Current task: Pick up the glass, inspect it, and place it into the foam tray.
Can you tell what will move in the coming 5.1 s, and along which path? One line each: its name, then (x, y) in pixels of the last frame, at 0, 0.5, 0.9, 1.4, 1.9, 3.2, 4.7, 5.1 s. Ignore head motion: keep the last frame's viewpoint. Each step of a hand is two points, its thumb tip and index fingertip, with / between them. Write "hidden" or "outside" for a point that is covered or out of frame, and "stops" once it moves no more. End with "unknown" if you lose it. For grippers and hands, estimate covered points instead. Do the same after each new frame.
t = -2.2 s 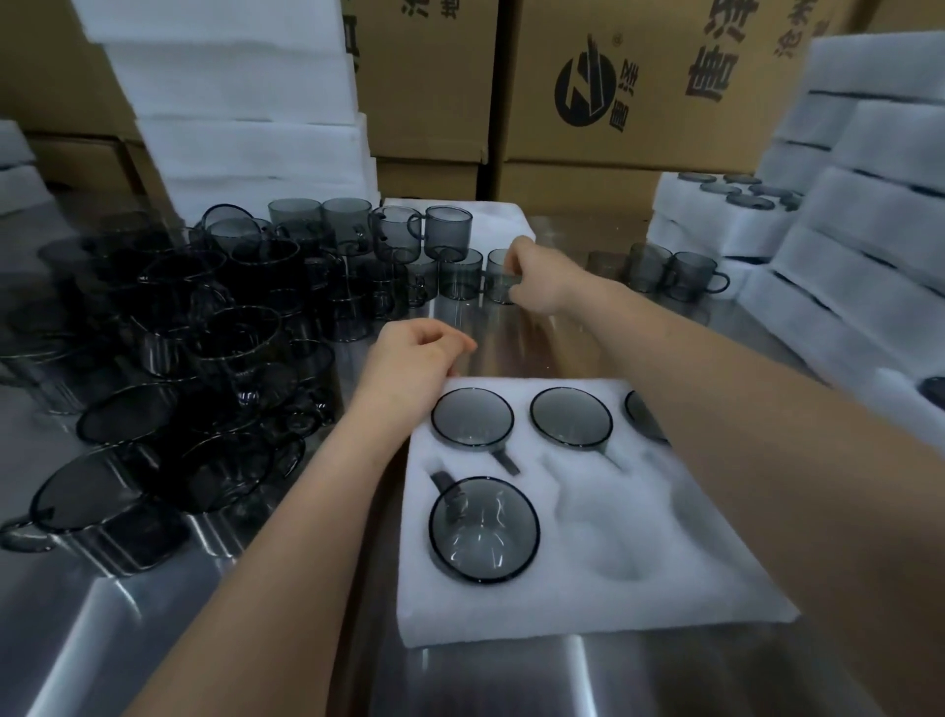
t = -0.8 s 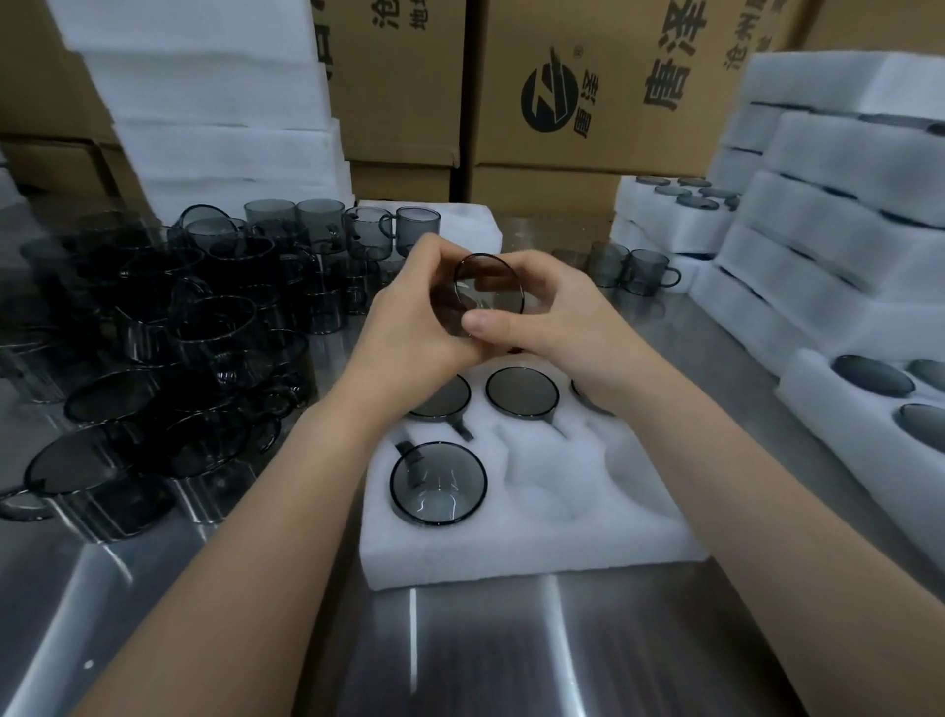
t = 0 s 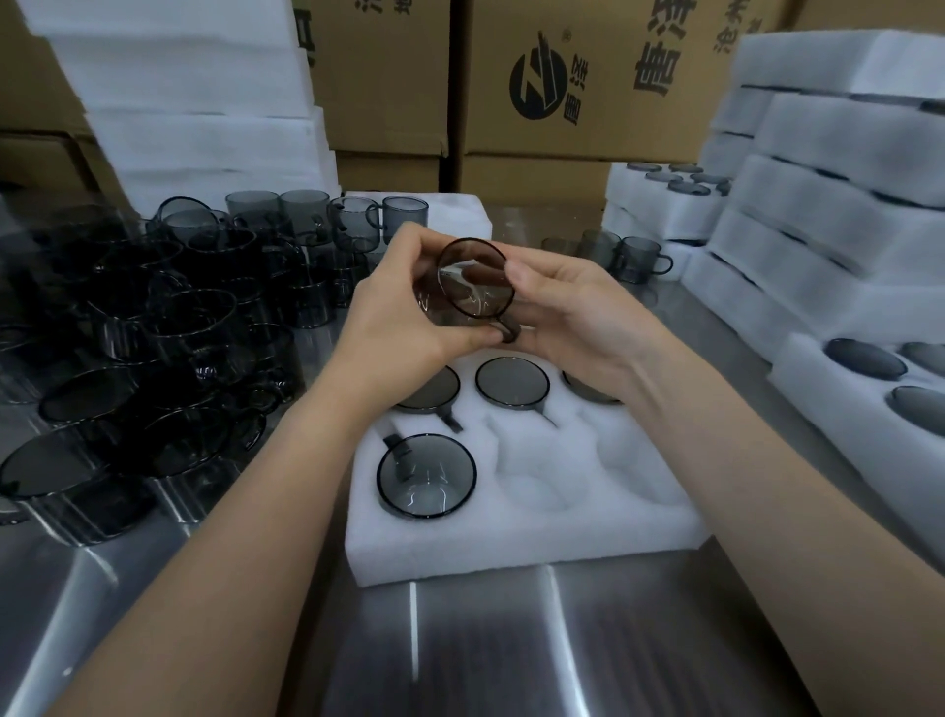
smoky glass mug: (467, 284) (494, 303) (446, 262) (459, 263) (445, 271) (463, 257) (481, 285) (482, 281)
left hand: (507, 337)/(468, 256) (521, 349)/(489, 276) (499, 315)/(440, 235) (497, 289)/(461, 233) (435, 229)/(462, 269) (483, 302)/(449, 239) (507, 341)/(472, 205) (490, 319)/(492, 239)
right hand: (501, 270)/(467, 254) (455, 283)/(501, 282) (481, 259)/(495, 301) (500, 272)/(495, 299) (480, 293)/(455, 255) (503, 255)/(481, 220) (457, 303)/(489, 248) (445, 282)/(470, 241)

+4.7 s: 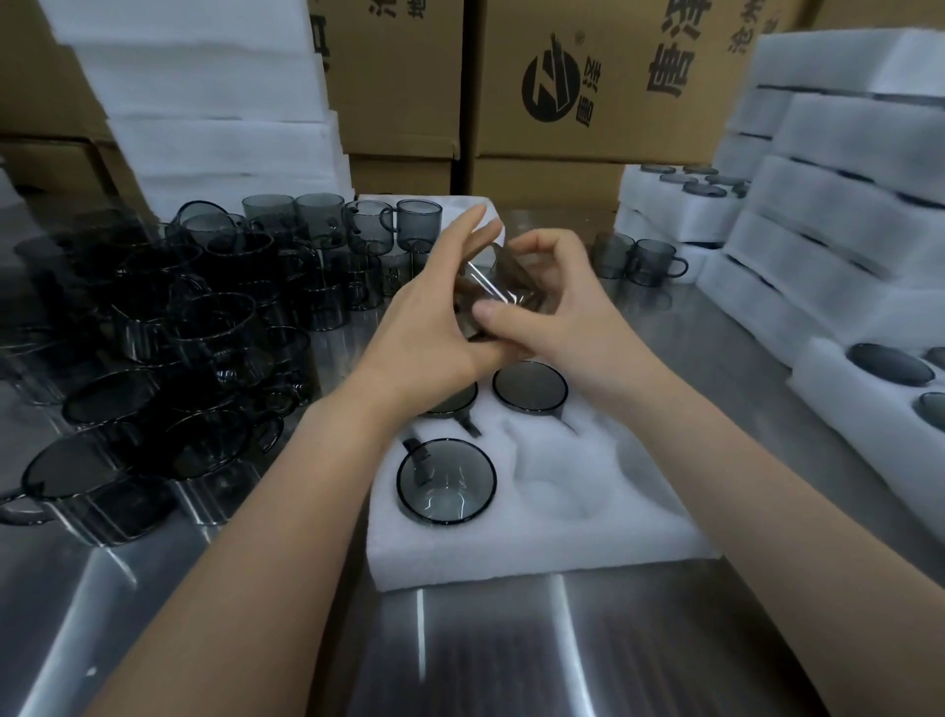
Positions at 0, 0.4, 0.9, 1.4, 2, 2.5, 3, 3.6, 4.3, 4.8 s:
smoky glass mug: (499, 288) (500, 285) (504, 285) (504, 292) (527, 284) (511, 292) (512, 289) (528, 269) (569, 423) (557, 447)
left hand: (525, 344)/(490, 208) (508, 323)/(510, 242) (534, 315)/(510, 226) (556, 339)/(516, 215) (543, 335)/(535, 213) (540, 326)/(508, 212) (510, 323)/(521, 209) (503, 307)/(472, 172) (467, 314)/(482, 310) (469, 314)/(485, 317)
right hand: (476, 307)/(508, 251) (464, 286)/(488, 244) (531, 232)/(491, 222) (518, 241)/(480, 252) (541, 218)/(481, 233) (515, 244)/(530, 245) (531, 234)/(531, 232) (548, 261)/(518, 230) (529, 457)/(495, 371) (505, 494)/(480, 410)

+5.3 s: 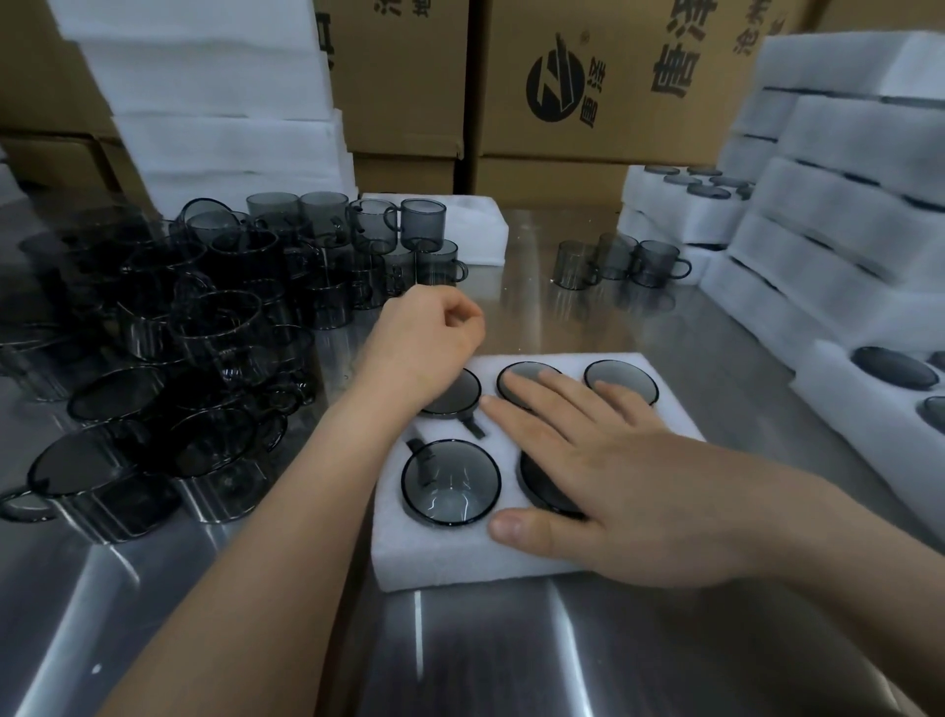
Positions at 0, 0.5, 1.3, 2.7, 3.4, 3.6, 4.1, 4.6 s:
smoky glass mug: (574, 265) (571, 264) (523, 255) (487, 266) (493, 282) (497, 267) (520, 295) (502, 278)
left hand: (479, 316)/(493, 324) (471, 315)/(486, 327) (493, 313)/(482, 249) (520, 302)/(464, 236) (538, 316)/(504, 238) (534, 296)/(471, 229) (533, 345)/(521, 247) (522, 317)/(505, 246)
right hand: (497, 526)/(476, 390) (588, 256)/(586, 233) (532, 259)/(537, 262) (525, 263)/(509, 253) (544, 222)/(514, 244) (539, 230)/(486, 239) (530, 234)/(544, 265) (513, 279)/(504, 243)

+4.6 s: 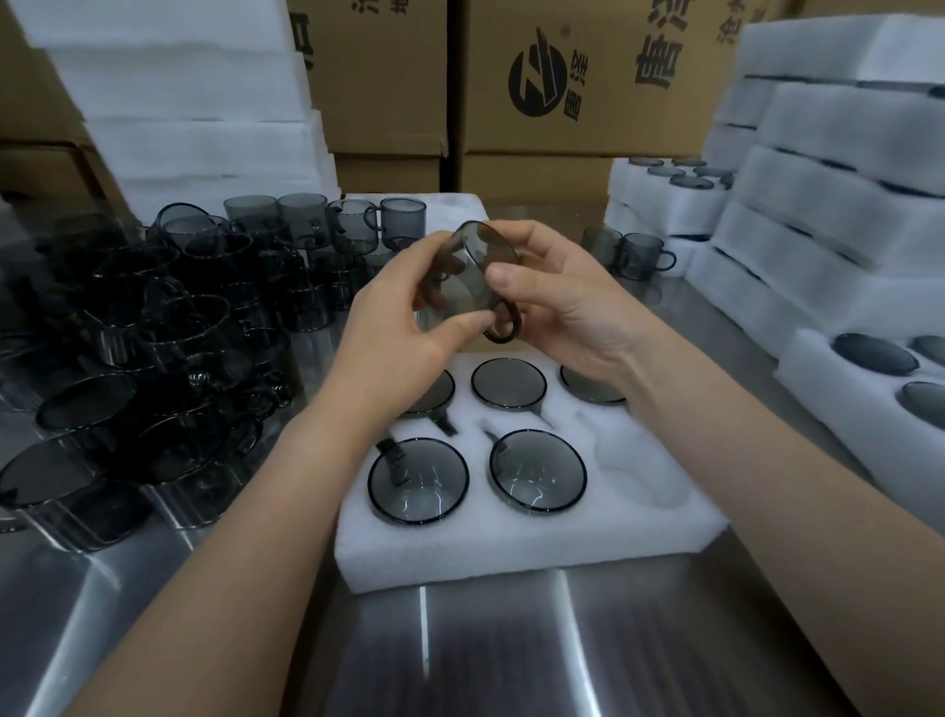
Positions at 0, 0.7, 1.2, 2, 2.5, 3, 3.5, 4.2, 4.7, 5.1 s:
smoky glass mug: (470, 275) (442, 259) (443, 251) (441, 252) (440, 238) (495, 268) (500, 269) (492, 269) (505, 261) (494, 273)
left hand: (493, 313)/(475, 242) (477, 292)/(415, 238) (470, 264)/(437, 245) (470, 260)/(450, 242) (476, 264)/(442, 222) (501, 307)/(478, 218) (503, 322)/(479, 247) (510, 315)/(481, 225) (492, 316)/(478, 219) (517, 313)/(482, 210)
right hand: (482, 276)/(474, 239) (477, 254)/(482, 297) (495, 262)/(471, 266) (494, 238)/(487, 291) (513, 221)/(492, 265) (497, 232)/(494, 239) (531, 214)/(487, 219) (521, 213)/(472, 255) (529, 197)/(459, 243) (511, 215)/(472, 240)

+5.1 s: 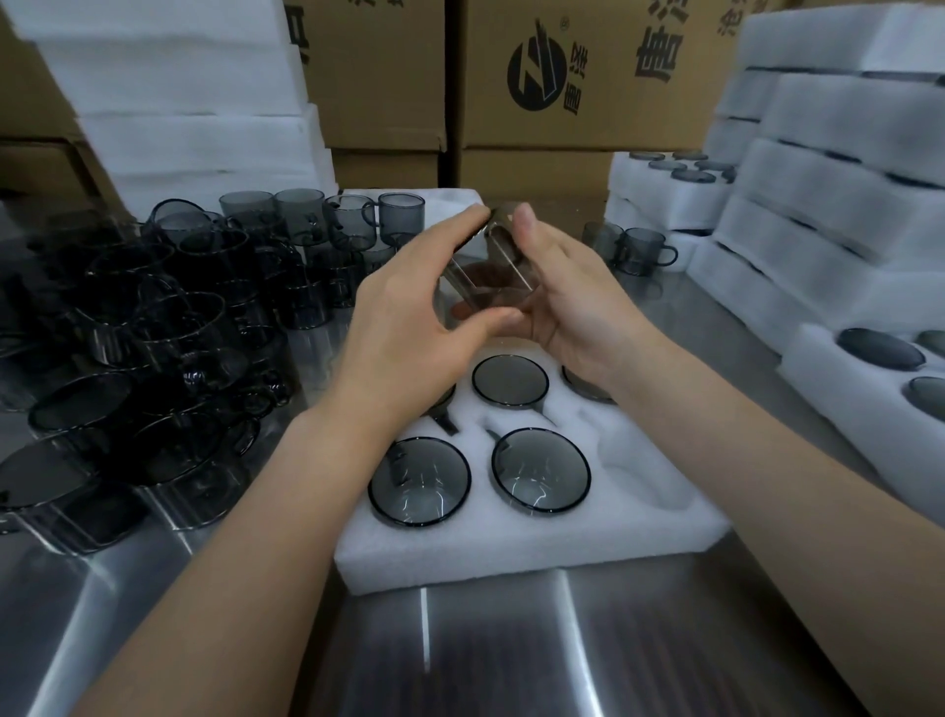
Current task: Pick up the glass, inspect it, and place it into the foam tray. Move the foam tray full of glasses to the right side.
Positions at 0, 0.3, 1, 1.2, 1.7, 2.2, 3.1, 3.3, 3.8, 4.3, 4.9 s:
smoky glass mug: (495, 268) (505, 268) (640, 427) (650, 442) (636, 433) (664, 306) stops
white foam tray with glasses: (517, 470) (517, 470) (517, 470) (517, 470) (517, 470) (517, 470) (517, 470) (522, 458) (547, 418) (586, 357) (673, 317)
left hand: (518, 309)/(482, 204) (519, 326)/(493, 218) (429, 264)/(454, 271) (424, 268)/(452, 271) (431, 280)/(460, 279) (434, 286)/(463, 286) (412, 314)/(421, 322) (432, 347)/(399, 331) (464, 499)/(444, 376) (513, 348)/(494, 335) (643, 322)/(604, 287)
right hand: (512, 208)/(472, 235) (525, 212)/(484, 222) (591, 385)/(571, 363) (602, 412)/(580, 376) (584, 440)/(551, 376) (585, 325)/(550, 357) (599, 305)/(588, 299) (600, 306)/(586, 300) (580, 286)/(569, 317) (630, 305)/(641, 327) (692, 225)/(687, 235)

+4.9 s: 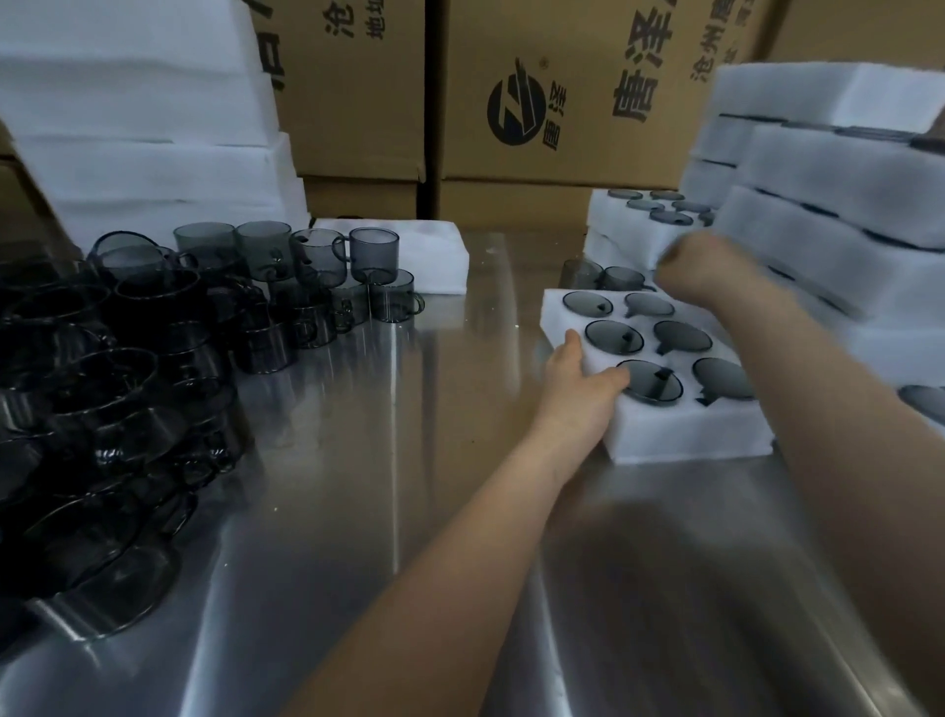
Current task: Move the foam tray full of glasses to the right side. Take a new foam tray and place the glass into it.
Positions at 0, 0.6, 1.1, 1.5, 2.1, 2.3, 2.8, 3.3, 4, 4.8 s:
white foam tray with glasses: (657, 373) (646, 357) (638, 344) (668, 336) stops
smoky glass mug: (580, 275) (569, 275) (488, 245) (374, 355) (277, 382) stops
smoky glass mug: (622, 281) (604, 282) (529, 258) (420, 349) (342, 360) (342, 360) (342, 360) (342, 360) (342, 360) (403, 323)
empty white foam tray: (406, 254) (406, 254) (406, 254) (406, 254) (406, 254) (392, 251) (434, 207) (485, 324) (465, 529) (464, 527)
right hand: (672, 270)/(667, 279) (579, 291)/(585, 290) (508, 247)/(507, 246) (397, 355)/(397, 356) (343, 274)/(327, 278) (452, 241)/(436, 226) (472, 242)/(484, 254) (575, 369)/(592, 375) (423, 325)/(410, 313) (378, 342)/(385, 267)

